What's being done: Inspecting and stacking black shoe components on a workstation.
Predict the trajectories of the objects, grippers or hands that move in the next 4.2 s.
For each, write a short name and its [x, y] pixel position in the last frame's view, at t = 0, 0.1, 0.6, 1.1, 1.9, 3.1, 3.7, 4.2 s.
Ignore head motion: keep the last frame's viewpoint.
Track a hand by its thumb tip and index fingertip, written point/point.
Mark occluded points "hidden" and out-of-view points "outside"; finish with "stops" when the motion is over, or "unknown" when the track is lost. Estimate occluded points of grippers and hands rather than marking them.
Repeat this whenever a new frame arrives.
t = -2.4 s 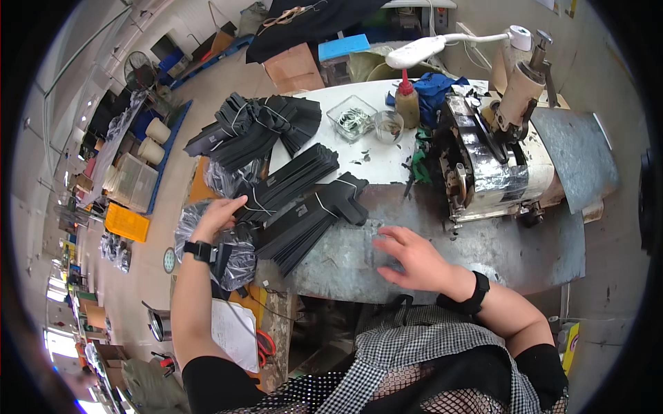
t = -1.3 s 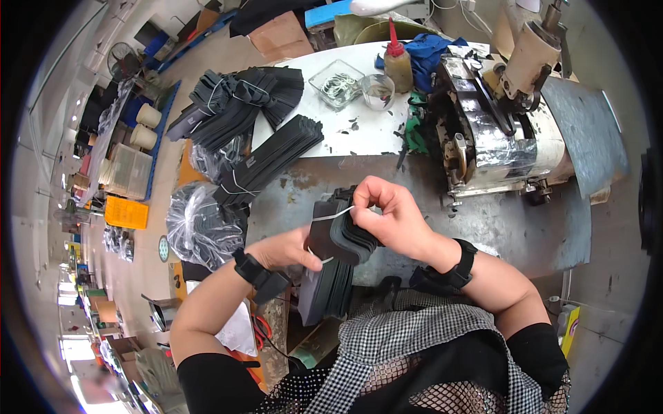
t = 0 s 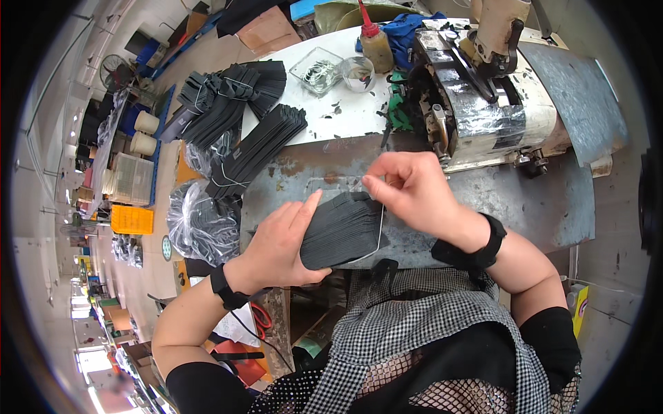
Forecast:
stack of black T-shaped shoe pieces: [340, 230] [342, 235] [315, 217] [306, 159] [320, 171] [217, 157] [276, 208] [300, 213]
white rubber band: [380, 230] [380, 232] [388, 171] [393, 129] [397, 139] stops
left hand: [324, 267]/[321, 196] [324, 270]/[324, 196] [298, 262]/[300, 187] [299, 183]/[296, 134] [324, 193]/[301, 178] [224, 172]/[225, 150] [259, 223]/[290, 190] [318, 227]/[309, 189]
right hand: [370, 187]/[372, 183] [366, 184]/[369, 182] [388, 178]/[386, 173] [388, 166]/[386, 155] [372, 195]/[371, 167] [360, 207]/[354, 173] [334, 268]/[329, 217] [314, 214]/[309, 172]

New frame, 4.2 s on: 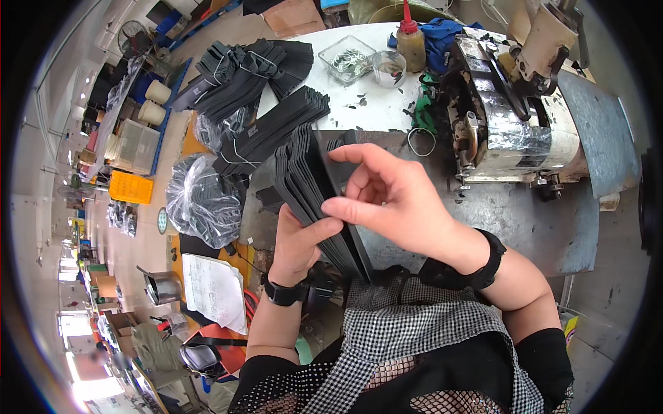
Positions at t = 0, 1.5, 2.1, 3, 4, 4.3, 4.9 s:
stack of black T-shaped shoe pieces: [319, 202] [293, 227] [289, 233] [295, 235] [305, 231] stops
left hand: [334, 219]/[328, 178] [311, 249]/[314, 221] [284, 239]/[300, 217] [285, 236]/[303, 216] [308, 234]/[324, 219] [283, 226]/[316, 214] [287, 228]/[316, 214]
right hand: [334, 204]/[334, 160] [289, 232]/[298, 203] [305, 208]/[300, 193] [322, 205]/[312, 193] [304, 223]/[306, 200] [320, 202]/[313, 190] [326, 203]/[317, 189]

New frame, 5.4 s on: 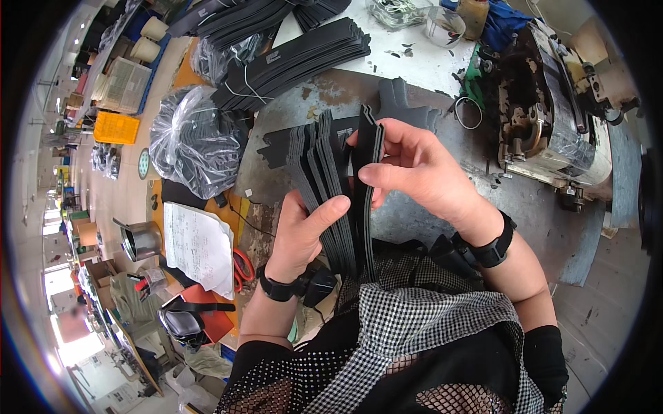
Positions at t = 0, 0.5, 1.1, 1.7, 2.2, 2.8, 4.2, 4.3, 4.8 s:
stack of black T-shaped shoe pieces: [331, 195] [343, 203] [322, 181] [378, 197] [390, 205] [396, 205] [390, 206] stops
black shoe piece with white logo: hidden [351, 131] [351, 131] [351, 131] [351, 131] [360, 120] [349, 97] [310, 62] [353, 147]
left hand: [341, 198]/[350, 169] [362, 249]/[354, 210] [375, 238]/[365, 182] [327, 198]/[337, 172] [324, 188]/[310, 157] [347, 143]/[347, 110] [327, 110]/[331, 97] [291, 79]/[287, 79] [337, 162]/[336, 136]
right hand: [359, 174]/[350, 145] [363, 234]/[355, 191] [389, 276]/[387, 165] [441, 223]/[429, 191] [441, 213]/[432, 180] [436, 218]/[434, 189] [417, 177]/[392, 140] [416, 179]/[395, 142] [399, 228]/[397, 171]

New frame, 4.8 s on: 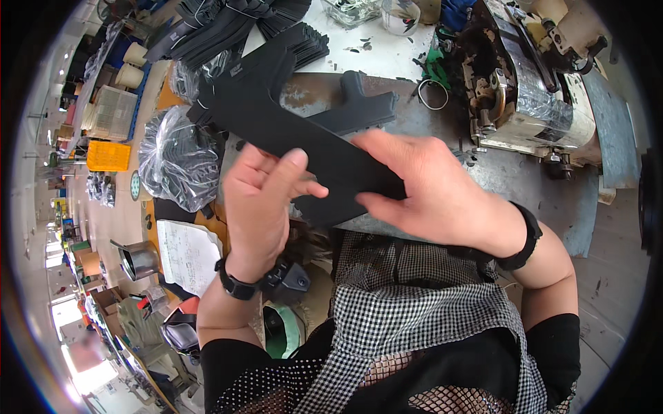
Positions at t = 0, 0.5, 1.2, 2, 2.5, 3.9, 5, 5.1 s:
stack of black T-shaped shoe pieces: [331, 212] [369, 199] [382, 193] [333, 185] [400, 172] stops
black shoe piece with white logo: [306, 140] [369, 194] hidden hidden hidden hidden hidden hidden
thin stack of black T-shaped shoe pieces: hidden hidden hidden [378, 199] [369, 211] [547, 180] [569, 182] [569, 182]
left hand: [293, 155]/[291, 132] [318, 218]/[298, 192] [340, 227]/[325, 200] [335, 227]/[328, 200] [326, 259]/[319, 193] [538, 167]/[530, 143] [529, 193]/[564, 168] [528, 194]/[565, 175]
right hand: [364, 213]/[352, 156] [429, 202]/[415, 177] [358, 218]/[360, 197] [395, 218]/[389, 180] [394, 235]/[379, 186] [563, 256]/[547, 189] [566, 193]/[540, 199] [565, 193]/[539, 199]

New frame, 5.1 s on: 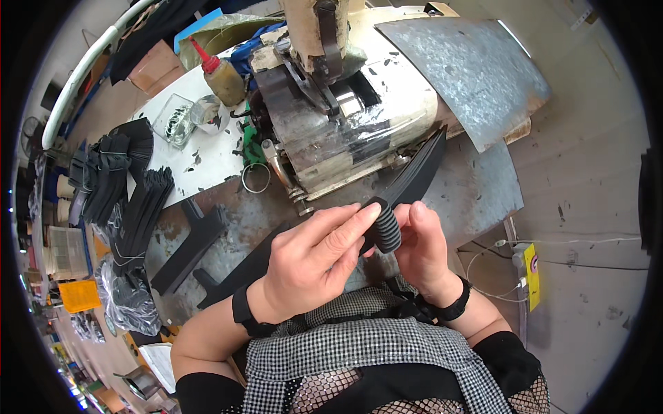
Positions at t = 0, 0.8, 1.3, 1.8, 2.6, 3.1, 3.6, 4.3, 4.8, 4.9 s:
thin stack of black T-shaped shoe pieces: [404, 195] [386, 195] [370, 181] [370, 163] [367, 165] [378, 180] [359, 161] [366, 175] [359, 160] [356, 158]
left hand: [353, 238]/[374, 205] [314, 180]/[325, 146] [315, 176]/[336, 148] [314, 162]/[332, 135] [314, 164]/[334, 135] [340, 187]/[375, 145] [306, 160]/[324, 134] [323, 170]/[351, 131] [305, 160]/[323, 133] [308, 157]/[327, 132]
right hand: [407, 207]/[376, 231] [388, 211]/[362, 221] [377, 175]/[352, 190] [379, 153]/[351, 169] [368, 156]/[339, 167] [393, 180]/[361, 186] [365, 148]/[339, 162] [373, 167]/[348, 178] [363, 149]/[335, 166] [368, 144]/[341, 160]

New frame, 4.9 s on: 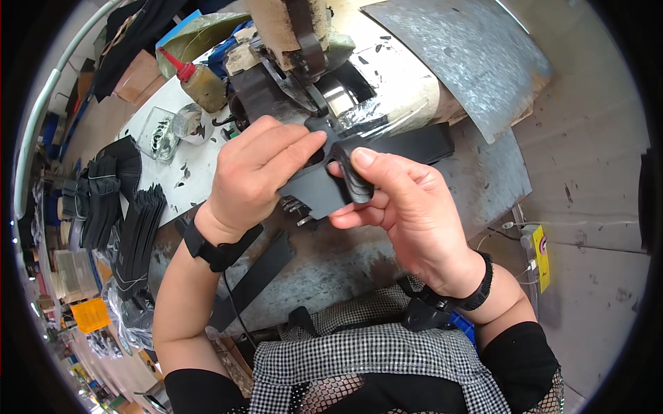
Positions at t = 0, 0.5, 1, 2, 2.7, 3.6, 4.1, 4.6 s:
thin stack of black T-shaped shoe pieces: [352, 164] [367, 185] [357, 160] [352, 175] [354, 155] [363, 181] [352, 182] [348, 176]
left hand: [299, 165]/[316, 136] [321, 187]/[347, 145] [300, 163]/[320, 134] [301, 170]/[325, 140] [297, 148]/[326, 127] [318, 159]/[325, 124] [326, 159]/[323, 146] [306, 163]/[320, 141]
right hand: [364, 149]/[335, 169] [380, 174]/[351, 189] [367, 141]/[338, 162] [363, 163]/[339, 181] [366, 136]/[344, 152] [371, 165]/[341, 178] [367, 171]/[343, 175] [354, 156]/[335, 165]

